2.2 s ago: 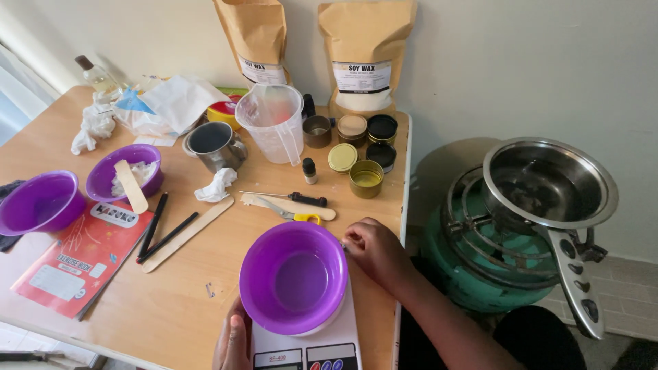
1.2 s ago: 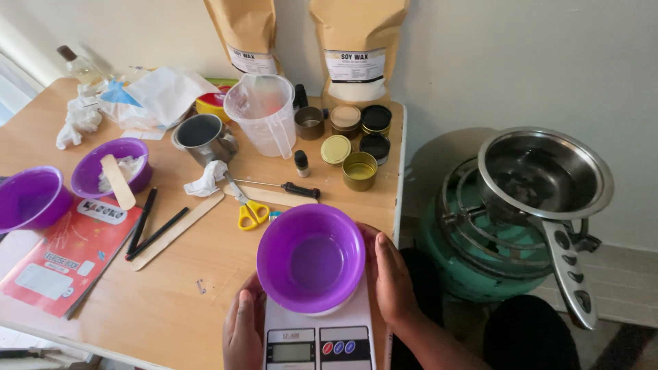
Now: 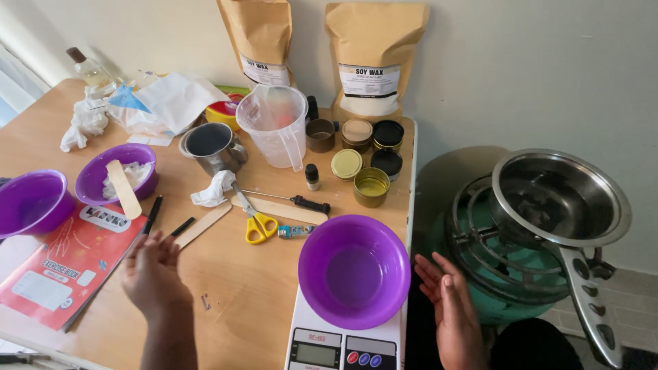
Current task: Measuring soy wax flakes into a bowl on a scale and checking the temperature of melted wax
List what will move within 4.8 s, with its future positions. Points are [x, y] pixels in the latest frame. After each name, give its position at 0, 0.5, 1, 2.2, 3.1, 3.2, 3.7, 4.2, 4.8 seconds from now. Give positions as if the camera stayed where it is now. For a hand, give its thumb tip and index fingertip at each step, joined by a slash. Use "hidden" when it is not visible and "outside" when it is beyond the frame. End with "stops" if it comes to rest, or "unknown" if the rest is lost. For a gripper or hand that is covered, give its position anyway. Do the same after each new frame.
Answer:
purple bowl of wax flakes: [117, 176] [118, 174] [165, 165] [255, 209] [262, 211] [263, 210] [264, 200] [257, 201] [255, 206]
flat wooden spatula stick: [123, 189] [125, 186] [158, 196] [248, 238] [254, 240] [255, 239] [258, 229] [253, 231] [249, 233]
left hand: [153, 246]/[145, 239] [115, 206]/[106, 192] [138, 198]/[140, 203] [229, 236]/[215, 249] [230, 229]/[219, 248] [231, 226]/[219, 248] [230, 221]/[229, 237] [228, 226]/[234, 224] [223, 219]/[230, 221]
right hand: [449, 277]/[435, 254] [444, 269]/[431, 257] [423, 323]/[437, 285] [370, 366]/[364, 359] outside/[394, 361] outside/[394, 362] [398, 369]/outside [406, 368]/[414, 366] outside

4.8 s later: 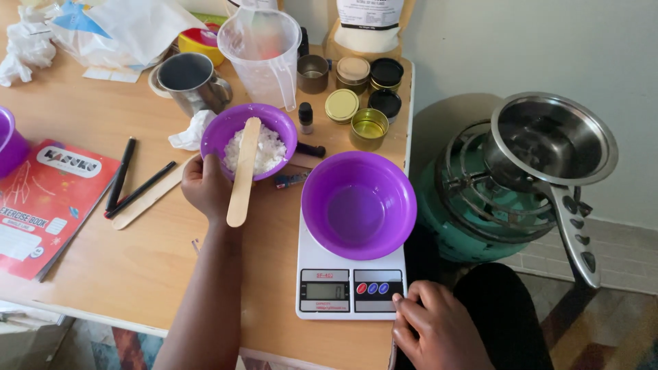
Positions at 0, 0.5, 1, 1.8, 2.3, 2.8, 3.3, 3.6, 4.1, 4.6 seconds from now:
purple bowl of wax flakes: [249, 142] [247, 143] [252, 143] [239, 186] [389, 318] [448, 322] [236, 100] [249, 104] [288, 124] [283, 126]
flat wooden spatula stick: [244, 172] [244, 172] [246, 171] [213, 238] [390, 333] [426, 333] [236, 143] [241, 146] [269, 161] [383, 147]
left hand: [211, 158]/[219, 160] [211, 159]/[217, 162] [221, 164]/[210, 183] [188, 204]/[168, 238] [328, 314]/[349, 296] [378, 307]/[444, 281] [195, 114]/[209, 77] [219, 125]/[224, 92] [255, 170]/[235, 156] [228, 143]/[254, 113]
right hand: [398, 315]/[396, 302] [387, 308]/[389, 302] [385, 312]/[392, 311] [399, 315]/[390, 294] [469, 342]/[431, 290] [587, 321]/[538, 245] [465, 323]/[459, 284] [385, 280]/[388, 252] [275, 204]/[258, 205] [404, 169]/[407, 163]

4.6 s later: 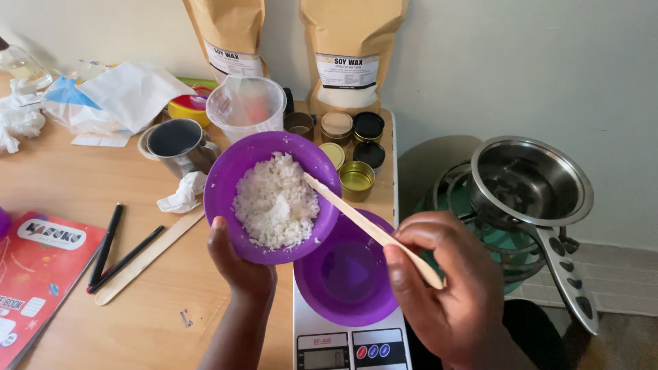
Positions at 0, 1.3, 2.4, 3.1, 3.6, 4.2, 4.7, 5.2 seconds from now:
purple bowl of wax flakes: [272, 197] [261, 203] [261, 201] [249, 199] [250, 199] [250, 199] [252, 200] [263, 204]
flat wooden spatula stick: [372, 229] [329, 218] [403, 241] [421, 280] [423, 285] [437, 292] [443, 285] [434, 255]
left hand: [219, 221]/[244, 185] [199, 225]/[229, 189] [201, 220]/[226, 194] [191, 222]/[212, 195] [191, 223]/[215, 194] [191, 224]/[215, 192] [193, 226]/[218, 196] [204, 226]/[234, 217]
right hand: [394, 253]/[396, 243] [365, 205]/[348, 211] [467, 234]/[444, 239] [468, 272]/[447, 276] [455, 296]/[441, 283] [473, 336]/[463, 301] [480, 319]/[474, 293] [509, 282]/[486, 262]

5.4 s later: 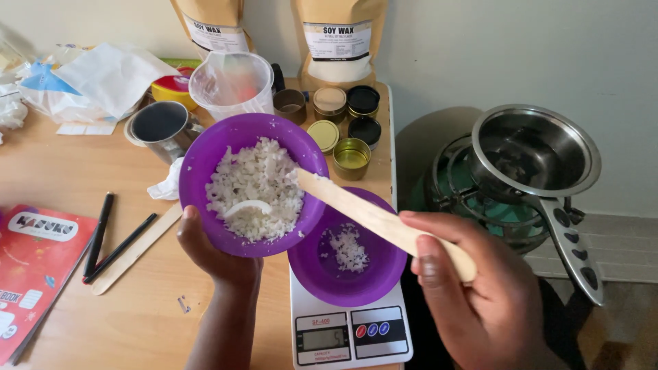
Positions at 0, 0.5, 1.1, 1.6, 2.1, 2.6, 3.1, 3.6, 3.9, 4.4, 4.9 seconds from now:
purple bowl of wax flakes: [254, 185] [274, 192] [269, 190] [244, 183] [225, 182] [228, 183] [249, 188] [252, 186] [262, 186] [252, 186] [246, 183]
flat wooden spatula stick: [383, 223] [350, 202] [349, 197] [410, 204] [421, 258] [424, 252] [401, 200] [343, 197] [335, 207] [335, 203] [397, 214]
left hand: [189, 211]/[221, 181] [205, 212]/[240, 182] [199, 206]/[233, 179] [179, 210]/[209, 178] [164, 217]/[190, 209] [165, 218]/[191, 197] [182, 210]/[217, 198] [186, 205]/[209, 167] [195, 203]/[227, 174] [184, 207]/[218, 180] [180, 206]/[206, 185]
right hand: [424, 251]/[408, 220] [391, 194]/[367, 193] [403, 195]/[381, 188] [489, 210]/[455, 199] [466, 270]/[442, 252] [472, 279]/[455, 256] [472, 204]/[439, 190] [390, 179]/[367, 185] [374, 194]/[352, 196] [390, 197]/[368, 193] [466, 218]/[435, 207]

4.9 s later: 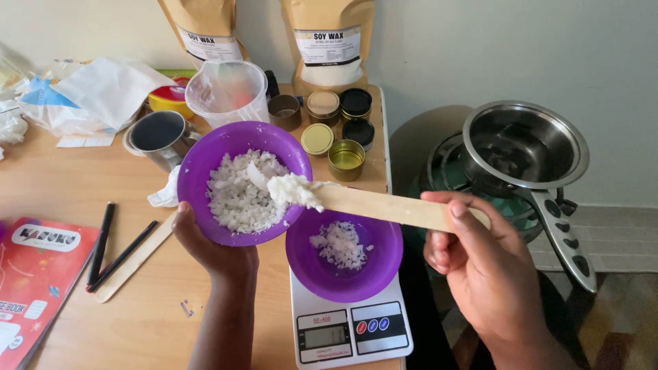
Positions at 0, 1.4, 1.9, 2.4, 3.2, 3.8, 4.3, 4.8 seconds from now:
purple bowl of wax flakes: [245, 183] [260, 189] [273, 197] [265, 194] [248, 186] [263, 191] [273, 191] [264, 190]
flat wooden spatula stick: [391, 208] [420, 226] [353, 210] [347, 211] [454, 250] [366, 202] [344, 213] [345, 206]
left hand: [182, 207]/[207, 186] [195, 211]/[225, 185] [209, 209]/[235, 183] [201, 210]/[230, 182] [191, 211]/[212, 187] [203, 216]/[231, 181] [214, 213]/[246, 188] [204, 212]/[234, 182]
right hand: [456, 208]/[427, 200] [487, 248]/[464, 228] [403, 204]/[378, 206] [416, 215]/[392, 207] [509, 269]/[488, 250] [406, 190]/[381, 195] [385, 208]/[365, 206] [398, 205]/[378, 202]

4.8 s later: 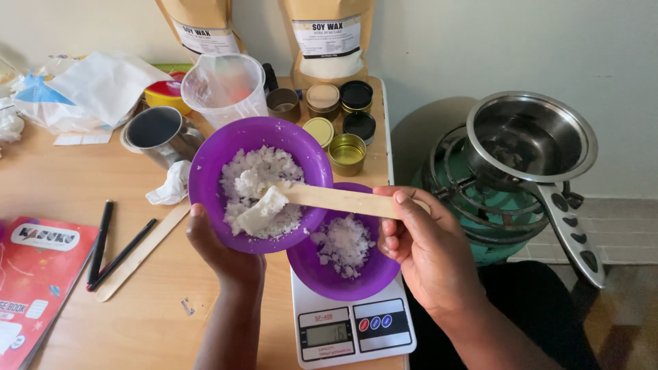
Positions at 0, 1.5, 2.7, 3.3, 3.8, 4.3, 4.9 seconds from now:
purple bowl of wax flakes: [260, 185] [263, 186] [270, 189] [261, 185] [237, 178] stops
flat wooden spatula stick: [344, 200] [406, 233] [343, 203] [388, 204] [442, 240] [423, 253] [440, 254]
left hand: [198, 209]/[229, 177] [204, 213]/[236, 192] [207, 211]/[237, 191] [199, 210]/[232, 183] [180, 210]/[199, 171] [182, 213]/[208, 202] [181, 213]/[206, 192]
right hand: [399, 198]/[378, 195] [471, 211]/[448, 221] [379, 203]/[377, 206] [443, 201]/[437, 208] [498, 239]/[492, 243] [457, 284]/[458, 267] [484, 278]/[481, 266]

